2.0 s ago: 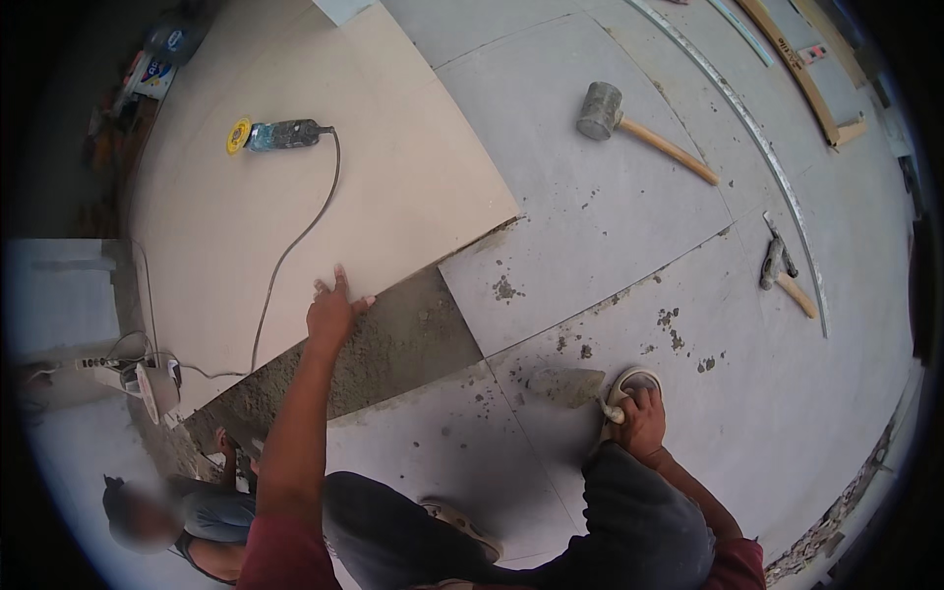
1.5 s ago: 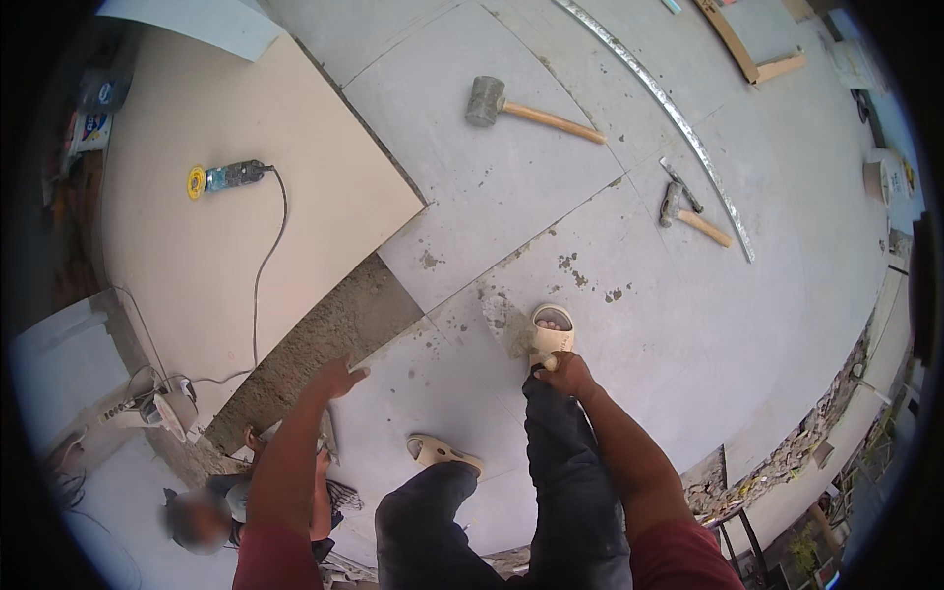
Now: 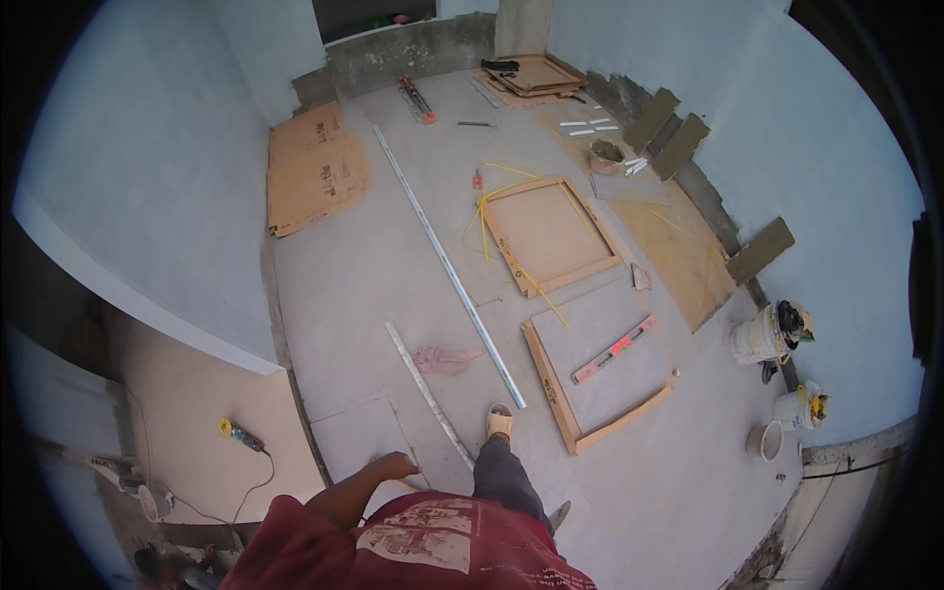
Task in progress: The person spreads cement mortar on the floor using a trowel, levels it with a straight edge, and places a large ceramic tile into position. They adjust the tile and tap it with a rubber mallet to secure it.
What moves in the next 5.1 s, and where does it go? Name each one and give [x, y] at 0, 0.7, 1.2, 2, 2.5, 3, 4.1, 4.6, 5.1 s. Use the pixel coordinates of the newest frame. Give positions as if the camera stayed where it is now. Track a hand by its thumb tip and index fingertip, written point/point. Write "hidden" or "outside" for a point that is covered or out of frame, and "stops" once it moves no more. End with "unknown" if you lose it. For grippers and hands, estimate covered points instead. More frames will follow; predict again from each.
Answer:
wooden-handled trowel: [559, 515] [560, 245] [534, 251] [493, 94] [499, 90] [505, 113] [527, 71] [513, 78] [396, 59]
short aluminium straight edge: [484, 93] [484, 93] [484, 93] [484, 93] [484, 93] [484, 93] [465, 20] [415, 23] [373, 43]
left hand: [421, 472]/[405, 474] [398, 332]/[395, 344] [365, 217]/[363, 228] [411, 134]/[409, 141] [458, 87]/[451, 94] [498, 109]/[487, 116] [472, 22]/[480, 26] [424, 16]/[430, 18] [376, 38]/[380, 41]
right hand: [527, 550]/[531, 553] [549, 267]/[557, 277] [523, 265]/[531, 273] [486, 96]/[489, 102] [495, 90]/[496, 94] [501, 105]/[503, 108] [527, 73]/[530, 78] [511, 81]/[516, 85] [411, 60]/[410, 61]

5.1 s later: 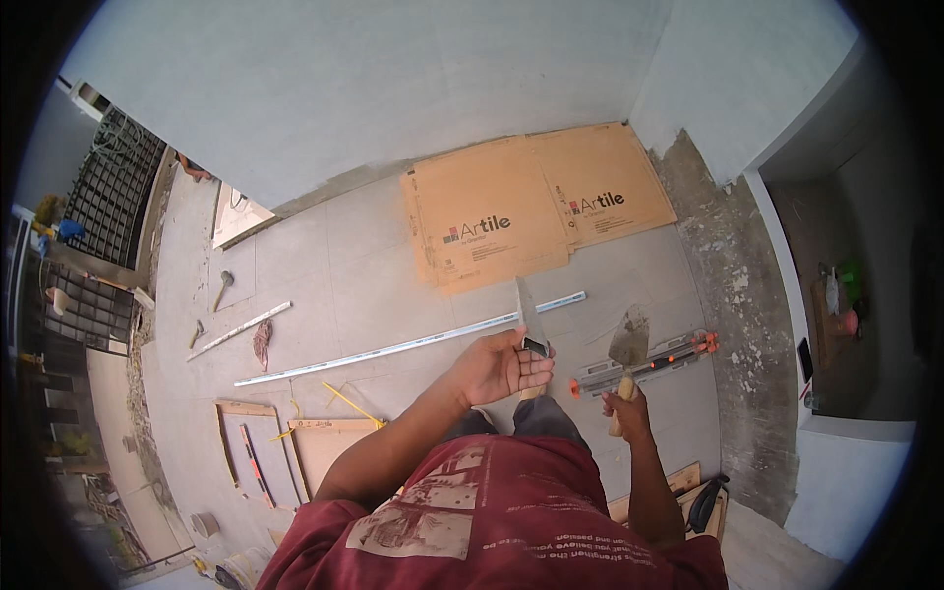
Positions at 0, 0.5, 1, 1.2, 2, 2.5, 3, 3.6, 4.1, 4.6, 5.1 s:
wooden-handled trowel: [628, 358] [309, 266] [201, 280] [192, 290] [121, 324] [101, 321] [96, 308] [101, 266] [111, 222] [125, 183] [134, 161]
short aluminium straight edge: [529, 316] [343, 327] [215, 313] [193, 312] [136, 330] [111, 319] [106, 302] [107, 269] [115, 227] [125, 189] [133, 167]
left hand: [520, 328]/[544, 336] [291, 324]/[317, 319] [195, 333]/[212, 312] [179, 336]/[197, 323] [142, 327]/[141, 334] [122, 319]/[118, 327] [115, 301]/[113, 302] [113, 270]/[113, 267] [119, 232]/[122, 227] [130, 197]/[133, 191] [135, 176]/[139, 170]
right hand: [605, 395]/[614, 390] [342, 327]/[337, 307] [225, 302]/[224, 297] [210, 302]/[216, 299] [128, 326]/[133, 324] [109, 318]/[109, 318] [102, 298]/[101, 299] [104, 269]/[106, 266] [112, 228]/[114, 223] [123, 192]/[127, 186] [129, 172]/[134, 165]

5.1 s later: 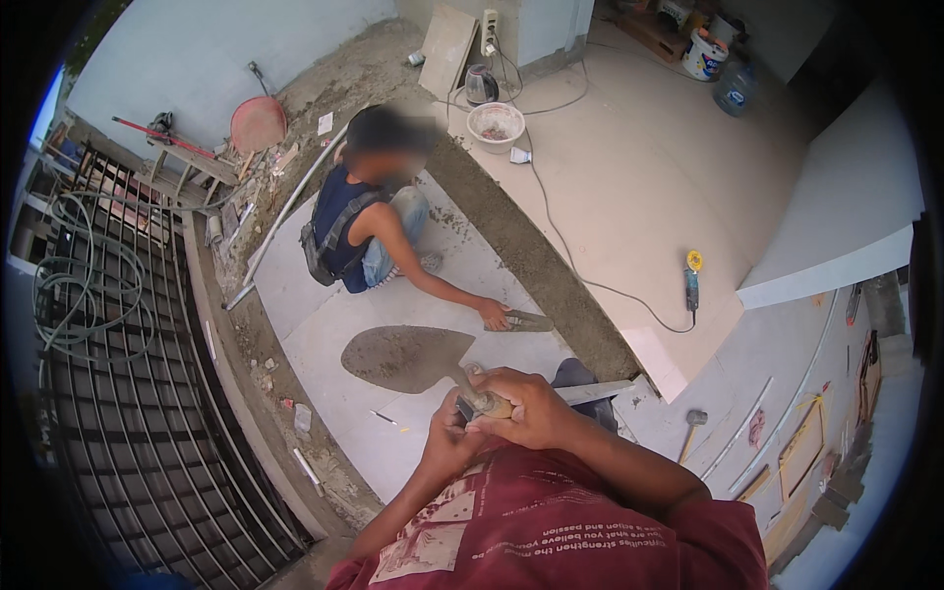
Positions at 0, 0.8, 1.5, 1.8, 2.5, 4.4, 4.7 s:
wooden-handled trowel: [432, 369] [571, 413] [611, 477] [548, 411] [517, 300] [628, 389] [626, 388]
short aluminium straight edge: [558, 395] [591, 386] [568, 487] [535, 381] [497, 255] [493, 275] [498, 274]
left hand: [490, 420]/[482, 386] [545, 424]/[563, 400] [481, 400]/[495, 387] [500, 361]/[492, 363] [497, 261]/[498, 254] [494, 243]/[503, 237] [492, 247]/[507, 242]
right hand: [475, 429]/[472, 385] [564, 397]/[554, 398] [574, 484]/[579, 487] [514, 433]/[525, 431] [514, 322]/[522, 318] [603, 392]/[613, 396] [613, 392]/[619, 396]

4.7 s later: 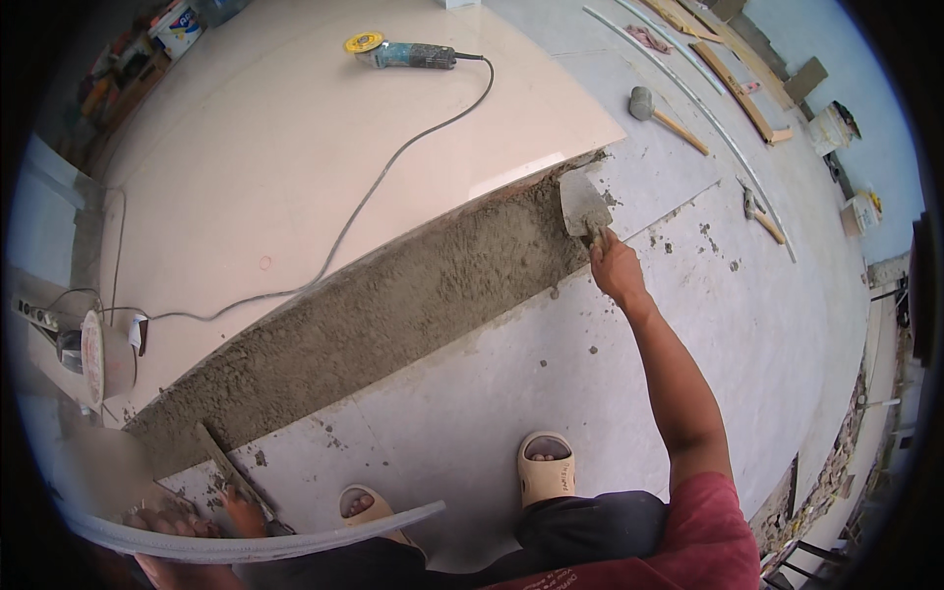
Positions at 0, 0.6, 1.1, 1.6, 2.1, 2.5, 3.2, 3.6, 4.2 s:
wooden-handled trowel: [587, 215] [592, 264] [524, 323] [439, 389] [455, 393] [481, 338] [604, 265] [574, 218] [551, 244]
short aluminium straight edge: [229, 549] [240, 522] [222, 528] [250, 518] [255, 517] [259, 520] [281, 532] [261, 535] [240, 531]
left hand: [144, 564]/[138, 515] [133, 513]/[128, 456] [140, 528]/[137, 483] [140, 531]/[128, 461] [168, 509]/[178, 470] [160, 509]/[166, 466] [167, 527]/[147, 461] [166, 546]/[153, 490] [146, 526]/[148, 485]
right hand: [591, 245]/[599, 233] [603, 284]/[609, 282] [538, 349]/[543, 348] [447, 430]/[443, 394] [491, 407]/[512, 388] [523, 367]/[533, 352] [620, 275]/[632, 291] [588, 231]/[598, 249] [564, 254]/[581, 269]

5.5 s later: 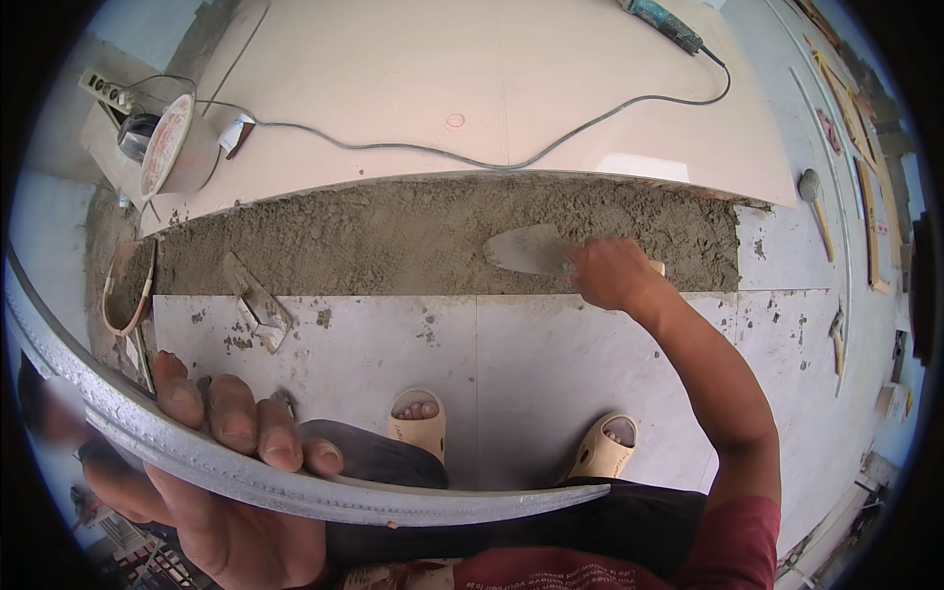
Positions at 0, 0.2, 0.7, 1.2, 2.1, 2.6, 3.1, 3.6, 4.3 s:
wooden-handled trowel: [549, 254] [523, 276] [680, 277] [663, 281] [698, 290] [671, 242] [622, 287] [637, 268] [722, 296]
short aluminium straight edge: [251, 479] [257, 487] [339, 515] [366, 499] [412, 506] [363, 499] [355, 506] [362, 483] [364, 447]
left hand: [146, 462]/[182, 374] [148, 474]/[183, 381] [144, 485]/[185, 403] [175, 467]/[207, 392] [178, 525]/[200, 382] [186, 479]/[206, 377] [192, 489]/[217, 399] [176, 472]/[200, 382] [177, 411]/[236, 346]
right hand: [578, 276]/[578, 264] [555, 296]/[551, 291] [710, 287]/[705, 287] [693, 296]/[689, 298] [714, 314]/[718, 298] [669, 287]/[674, 275] [642, 311]/[647, 300] [633, 294]/[640, 284] [711, 298]/[699, 298]

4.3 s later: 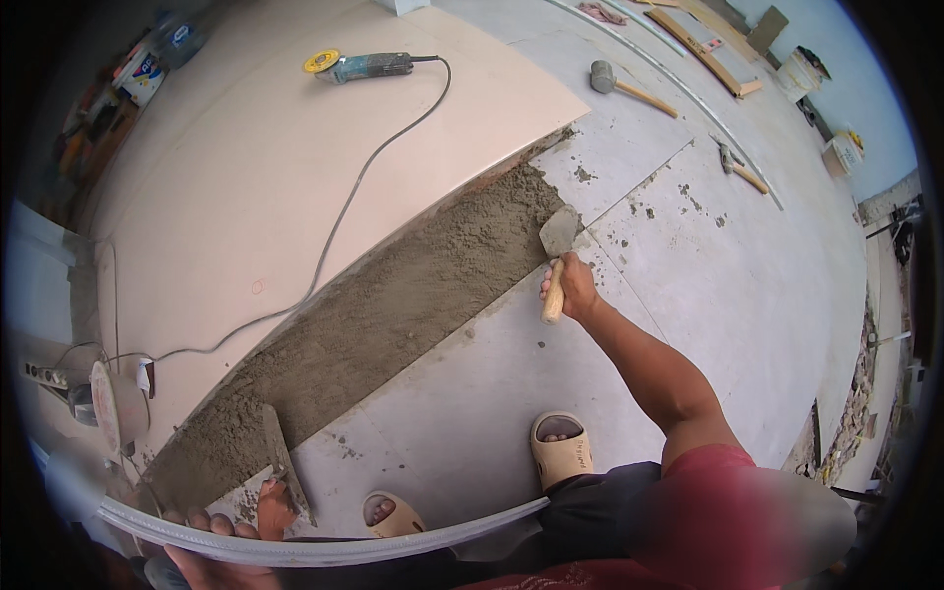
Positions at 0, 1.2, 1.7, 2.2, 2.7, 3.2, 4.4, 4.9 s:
wooden-handled trowel: [558, 251] [378, 338] [653, 258] [717, 273] stops
short aluminium straight edge: [280, 552] [230, 561] [274, 526] [303, 474] [598, 191] [666, 200] [649, 257] [601, 267]
left hand: [165, 555]/[177, 515] [170, 566]/[166, 526] [172, 533]/[163, 495] [212, 505]/[219, 440] [312, 503]/[300, 432] [283, 501]/[264, 438] [283, 512]/[264, 445] [296, 529]/[270, 450]
right hand: [562, 255]/[552, 264] [423, 343]/[432, 331] [652, 276]/[660, 279] [414, 475]/[387, 429] [609, 201]/[593, 216] [671, 152]/[659, 159] [648, 274]/[658, 270] [606, 283]/[613, 277]

